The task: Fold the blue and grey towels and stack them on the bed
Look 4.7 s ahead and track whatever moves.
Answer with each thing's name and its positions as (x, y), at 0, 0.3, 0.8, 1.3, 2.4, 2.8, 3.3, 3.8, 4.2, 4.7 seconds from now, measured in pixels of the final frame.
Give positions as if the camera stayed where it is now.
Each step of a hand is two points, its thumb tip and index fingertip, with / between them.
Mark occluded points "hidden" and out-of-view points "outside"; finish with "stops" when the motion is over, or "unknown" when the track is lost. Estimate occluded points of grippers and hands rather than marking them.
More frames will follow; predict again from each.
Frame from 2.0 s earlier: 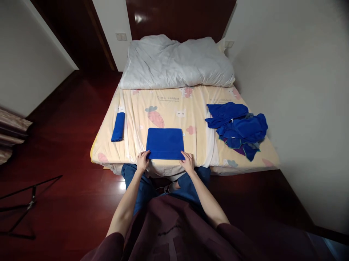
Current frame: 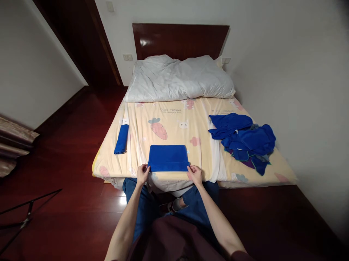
right hand: (188, 167)/(189, 167) (188, 167)/(188, 165) (187, 169)/(185, 163) (190, 169)/(186, 164) (188, 165)/(189, 164) (188, 165)/(185, 164) (188, 171)/(185, 162) (190, 168)/(188, 164) (188, 164)/(187, 166) (187, 164)/(187, 159)

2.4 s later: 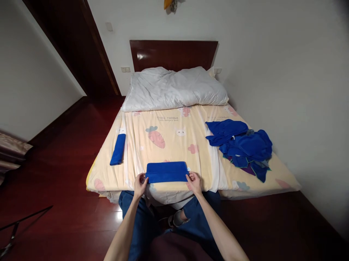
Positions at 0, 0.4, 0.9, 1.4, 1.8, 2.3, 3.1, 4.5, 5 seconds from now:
blue towel: (167, 172) (167, 172) (167, 171) (167, 171) (167, 174) (167, 174) (170, 173) (144, 155) (125, 149)
left hand: (148, 177)/(145, 174) (148, 177)/(150, 175) (149, 181)/(150, 173) (147, 178)/(147, 175) (146, 174)/(147, 176) (149, 174)/(147, 169) (154, 174)/(154, 170) (140, 169)/(140, 166) (126, 161)/(125, 159)
right hand: (187, 174)/(189, 174) (187, 175)/(184, 173) (188, 181)/(184, 171) (190, 177)/(187, 173) (188, 173)/(187, 175) (186, 173)/(186, 169) (189, 181)/(190, 176) (139, 151)/(143, 146) (112, 144)/(115, 138)

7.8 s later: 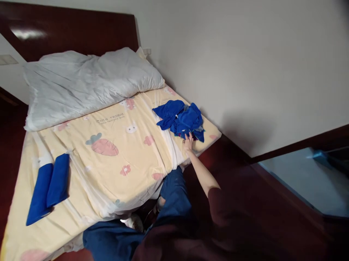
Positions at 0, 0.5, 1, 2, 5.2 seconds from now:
blue towel: (190, 120) (191, 119) (187, 110) (142, 195) outside
right hand: (185, 141)/(185, 135) (192, 126)/(193, 121) (192, 103)/(191, 89) (134, 255)/(137, 245) (170, 168)/(171, 164)

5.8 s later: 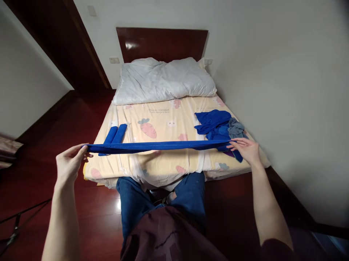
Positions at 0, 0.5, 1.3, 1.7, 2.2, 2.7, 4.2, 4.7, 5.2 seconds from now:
blue towel: (161, 146) (163, 155) (163, 145) (163, 154) (163, 156) (163, 156) (161, 155) stops
left hand: (90, 146)/(88, 143) (104, 136)/(103, 136) (116, 155)/(117, 156) (119, 170)/(119, 169) (128, 161)/(129, 158) (144, 159)/(143, 153) stops
right hand: (229, 142)/(231, 141) (225, 133)/(226, 132) (211, 150)/(212, 150) (210, 163)/(209, 162) (205, 158)/(204, 156) (197, 139)/(198, 136) (188, 142)/(192, 137) (172, 149)/(175, 143) (191, 153)/(193, 147)

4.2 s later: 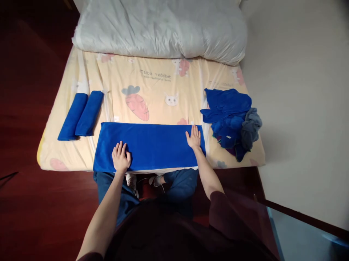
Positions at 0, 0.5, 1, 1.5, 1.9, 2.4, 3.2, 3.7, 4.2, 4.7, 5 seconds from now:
blue towel: (151, 146) (145, 147) (148, 147) (147, 147) (152, 146) (151, 145) (156, 150) stops
left hand: (128, 152)/(126, 143) (128, 153)/(126, 143) (129, 153)/(127, 143) (129, 150)/(126, 139) (117, 130)/(109, 122) (116, 129)/(107, 121) (121, 192)/(123, 185) (118, 189)/(122, 184) (119, 189)/(123, 184) (120, 189)/(123, 184) (123, 185)/(126, 180)
right hand: (187, 132)/(193, 125) (166, 142)/(171, 133) (188, 147)/(193, 139) (182, 142)/(184, 134) (194, 130)/(199, 125) (195, 129)/(202, 125) (173, 185)/(170, 178) (161, 185)/(159, 179) (157, 176)/(156, 172) (155, 173)/(156, 173) (156, 170)/(155, 170)

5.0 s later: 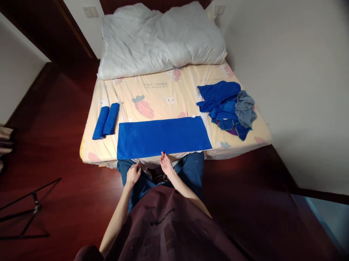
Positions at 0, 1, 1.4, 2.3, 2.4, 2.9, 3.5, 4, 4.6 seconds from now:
blue towel: (164, 137) (163, 138) (162, 137) (165, 135) (166, 134) (166, 120) (156, 111) (148, 116) (152, 128)
left hand: (140, 166)/(142, 164) (162, 121)/(161, 123) (162, 116)/(160, 119) (160, 108)/(160, 112) (159, 105)/(159, 110) (133, 86)/(137, 96) (103, 90)/(109, 98) (102, 94)/(103, 100) (100, 118)/(102, 111)
right hand: (165, 154)/(164, 153) (165, 155)/(164, 154) (165, 154)/(164, 154) (171, 154)/(169, 156) (175, 154)/(173, 155) (203, 122)/(200, 128) (192, 83)/(193, 90) (187, 88)/(189, 85) (197, 105)/(199, 101)

